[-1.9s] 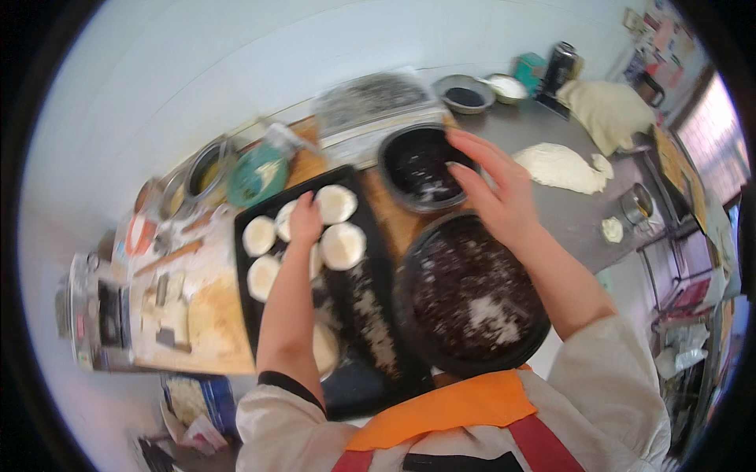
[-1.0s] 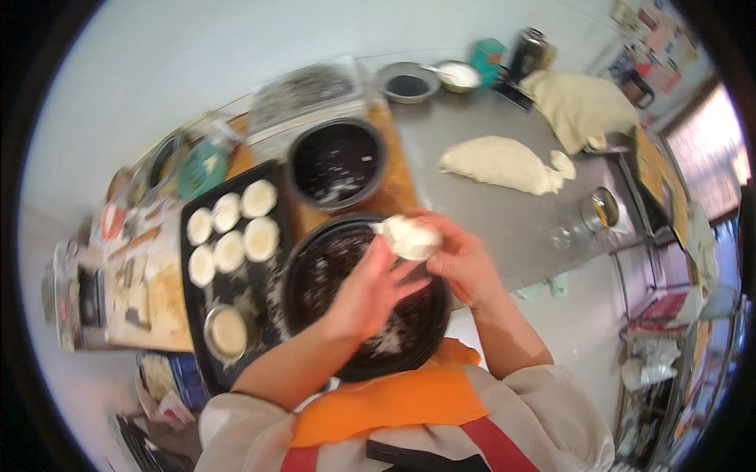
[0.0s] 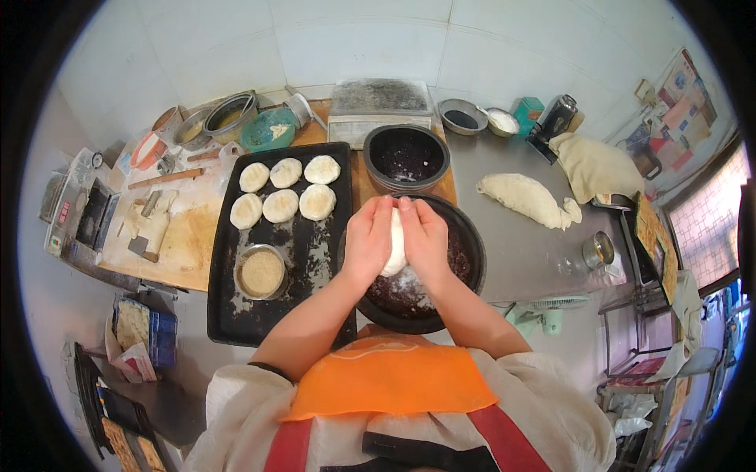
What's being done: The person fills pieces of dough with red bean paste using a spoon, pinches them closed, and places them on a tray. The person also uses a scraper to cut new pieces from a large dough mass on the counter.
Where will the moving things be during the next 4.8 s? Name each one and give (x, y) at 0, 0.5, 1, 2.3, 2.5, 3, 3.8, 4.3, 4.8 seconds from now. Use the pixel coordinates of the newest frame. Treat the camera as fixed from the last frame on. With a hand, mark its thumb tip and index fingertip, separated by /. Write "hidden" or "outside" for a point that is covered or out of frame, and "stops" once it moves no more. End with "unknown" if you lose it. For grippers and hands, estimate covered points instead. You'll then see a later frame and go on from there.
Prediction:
small white dough piece: (395, 243) (391, 232) (405, 240) (337, 259) (337, 258) (337, 259) (384, 253) (368, 240) (361, 246)
metal spoon: hidden hidden hidden (422, 262) (435, 270) (431, 247) (415, 230) (444, 237) (420, 261)
left hand: (379, 200)/(390, 203) (366, 203)/(387, 212) (382, 226)/(408, 232) (333, 250)/(340, 240) (333, 250)/(339, 240) (327, 250)/(338, 242) (356, 236)/(382, 234) (363, 229)/(367, 223) (351, 235)/(354, 230)
right hand: (408, 199)/(396, 211) (419, 220)/(421, 229) (393, 292)/(393, 268) (447, 277)/(443, 273) (450, 270)/(446, 266) (439, 250)/(434, 245) (428, 241)/(422, 234) (449, 241)/(445, 239) (426, 258)/(421, 262)

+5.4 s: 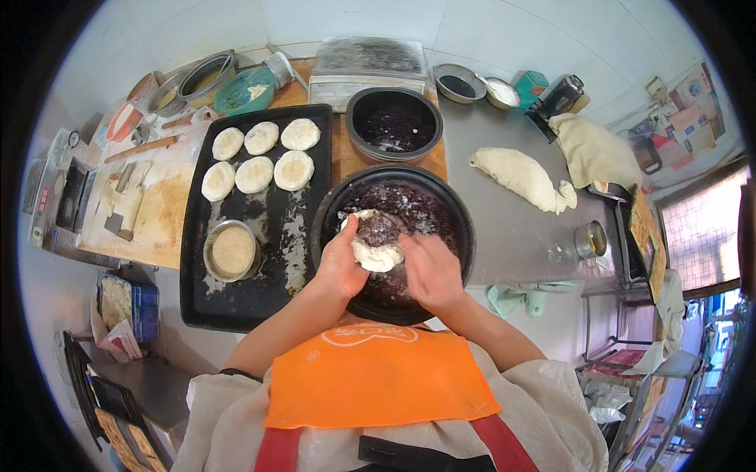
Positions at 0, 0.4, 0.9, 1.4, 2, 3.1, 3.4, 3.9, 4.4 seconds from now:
small white dough piece: (374, 240) (383, 244) (352, 228) (350, 238) (320, 241) (384, 236) (378, 228) (384, 237) (322, 246)
metal spoon: (396, 237) (405, 242) (411, 261) (413, 240) (388, 260) (418, 272) hidden hidden hidden
left hand: (350, 215)/(373, 216) (364, 218)/(386, 217) (337, 207)/(346, 202) (337, 215)/(346, 212) (303, 220)/(315, 213) (379, 245)/(390, 220) (371, 221)/(383, 203) (380, 223)/(395, 221) (330, 234)/(342, 211)
right hand: (413, 254)/(407, 236) (428, 242)/(418, 237) (424, 267)/(417, 261) (424, 249)/(418, 243) (405, 254)/(397, 253) (404, 243)/(408, 228) (393, 234)/(390, 213) (395, 235)/(393, 200) (343, 244)/(338, 222)

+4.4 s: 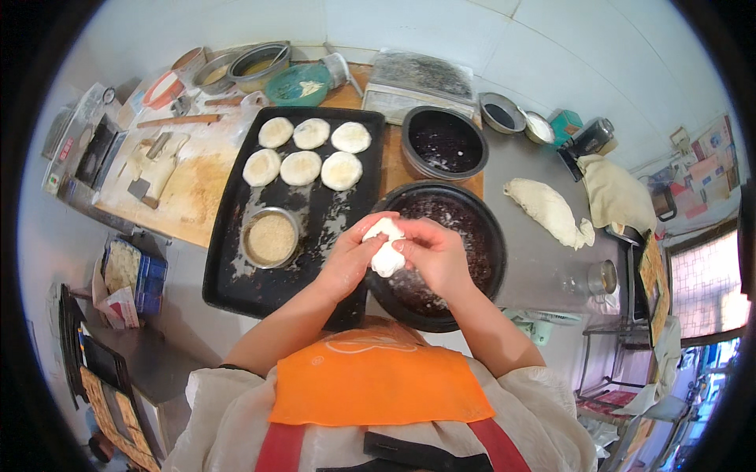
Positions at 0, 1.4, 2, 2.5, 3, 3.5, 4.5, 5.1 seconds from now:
small white dough piece: (385, 245) (267, 236) (261, 194) (251, 213) (250, 203) stops
small white dough piece: (586, 232) (586, 232) (586, 232) (586, 232) (586, 232) (586, 232) (588, 215) (496, 235)
small metal bowl of sesame seeds: (270, 237) (270, 237) (277, 241) (245, 273) (242, 274) (441, 211) (554, 277) (554, 277)
left hand: (385, 236)/(395, 217) (218, 214)/(238, 217) (259, 248)/(255, 254) (227, 281)/(226, 293) (220, 281)/(221, 289) (390, 191)/(385, 200) (565, 226)/(547, 215) (484, 206)/(486, 202)
right hand: (397, 247)/(394, 226) (271, 245)/(262, 215) (249, 211)/(260, 181) (247, 232)/(244, 199) (234, 228)/(239, 202) (545, 247)/(545, 241) (588, 215)/(592, 209) (529, 208)/(511, 214)

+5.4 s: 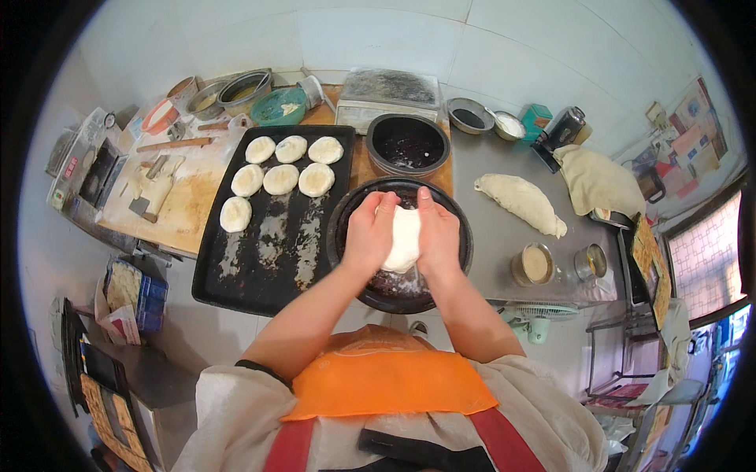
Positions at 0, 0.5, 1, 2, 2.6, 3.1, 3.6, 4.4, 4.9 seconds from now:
small white dough piece: (402, 240) (323, 210) (313, 236) (314, 231) (375, 236) (317, 227) (310, 233) (372, 234) (317, 223)
metal spoon: hidden hidden hidden (388, 250) (398, 223) (394, 231) (376, 239) (397, 221) (380, 225)
left hand: (388, 197)/(390, 197) (329, 211)/(330, 200) (300, 223)/(309, 213) (307, 228)/(310, 216) (366, 245)/(376, 219) (297, 215)/(310, 208) (296, 228)/(301, 216) (347, 219)/(373, 213) (296, 211)/(311, 205)
right hand: (422, 192)/(410, 206) (412, 271)/(406, 247) (413, 218)/(412, 213) (398, 246)/(391, 250) (419, 230)/(411, 228) (400, 235)/(398, 231) (382, 238)/(376, 240) (417, 226)/(409, 226) (387, 234)/(384, 231)

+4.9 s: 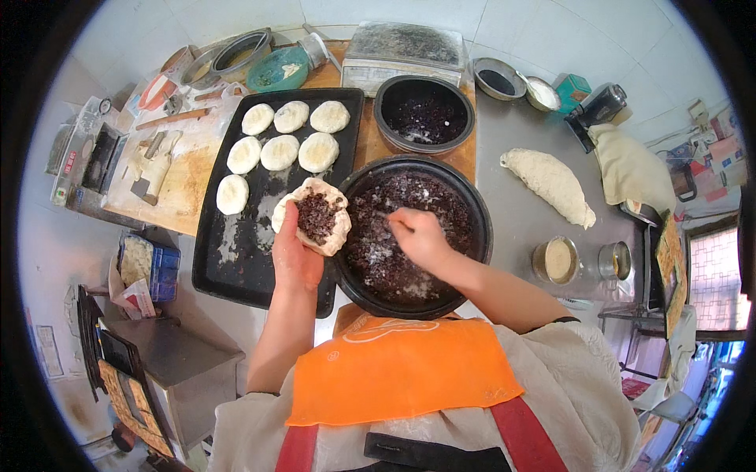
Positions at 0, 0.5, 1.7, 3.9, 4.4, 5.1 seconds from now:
small white dough piece: (314, 216) (309, 226) (395, 232) (398, 224) (383, 235) (369, 267)
metal spoon: (387, 217) (387, 239) (431, 232) (443, 276) stops
left hand: (289, 204)/(307, 193) (291, 214)/(301, 201) (374, 207)/(398, 202) (377, 204)/(393, 196) (352, 192)/(399, 199) (366, 253)/(387, 215)
right hand: (396, 224)/(392, 220) (395, 236)/(389, 239) (450, 233)/(444, 233) (403, 236)/(399, 212) (411, 242)/(412, 231) (387, 253)/(386, 239)

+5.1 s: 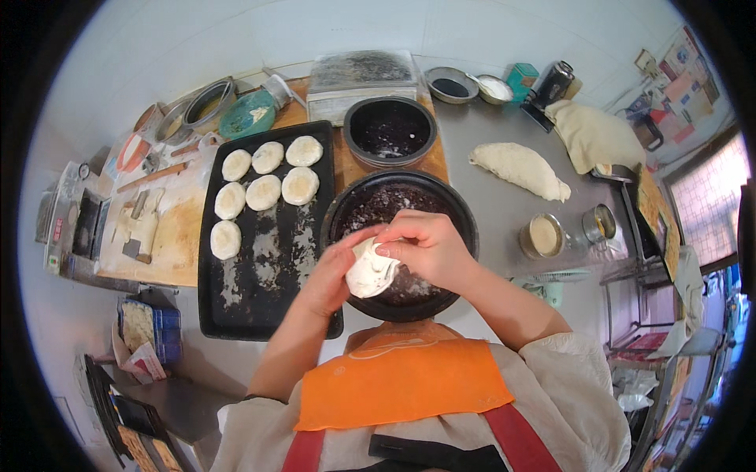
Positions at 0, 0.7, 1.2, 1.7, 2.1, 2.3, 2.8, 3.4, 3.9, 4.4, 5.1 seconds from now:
small white dough piece: (371, 269) (531, 218) (495, 197) (560, 221) (556, 219) (513, 203) (244, 240) (250, 230) (262, 230) (323, 186) hidden
left hand: (366, 256)/(377, 222) (516, 204)/(511, 201) (463, 171)/(472, 183) (494, 176)/(493, 188) (497, 193)/(496, 199) (464, 187)/(489, 199) (207, 287)/(226, 284) (218, 285)/(222, 276) (275, 247)/(257, 222) (372, 171)/(367, 123) (488, 179)/(480, 163)
right hand: (384, 252)/(381, 241) (562, 187)/(566, 187) (535, 192)/(536, 151) (557, 234)/(551, 213) (558, 224)/(556, 198) (528, 212)/(509, 178) (252, 246)/(253, 217) (250, 259)/(247, 221) (243, 195)/(251, 178) (545, 190)/(548, 178) (607, 259)/(606, 233)

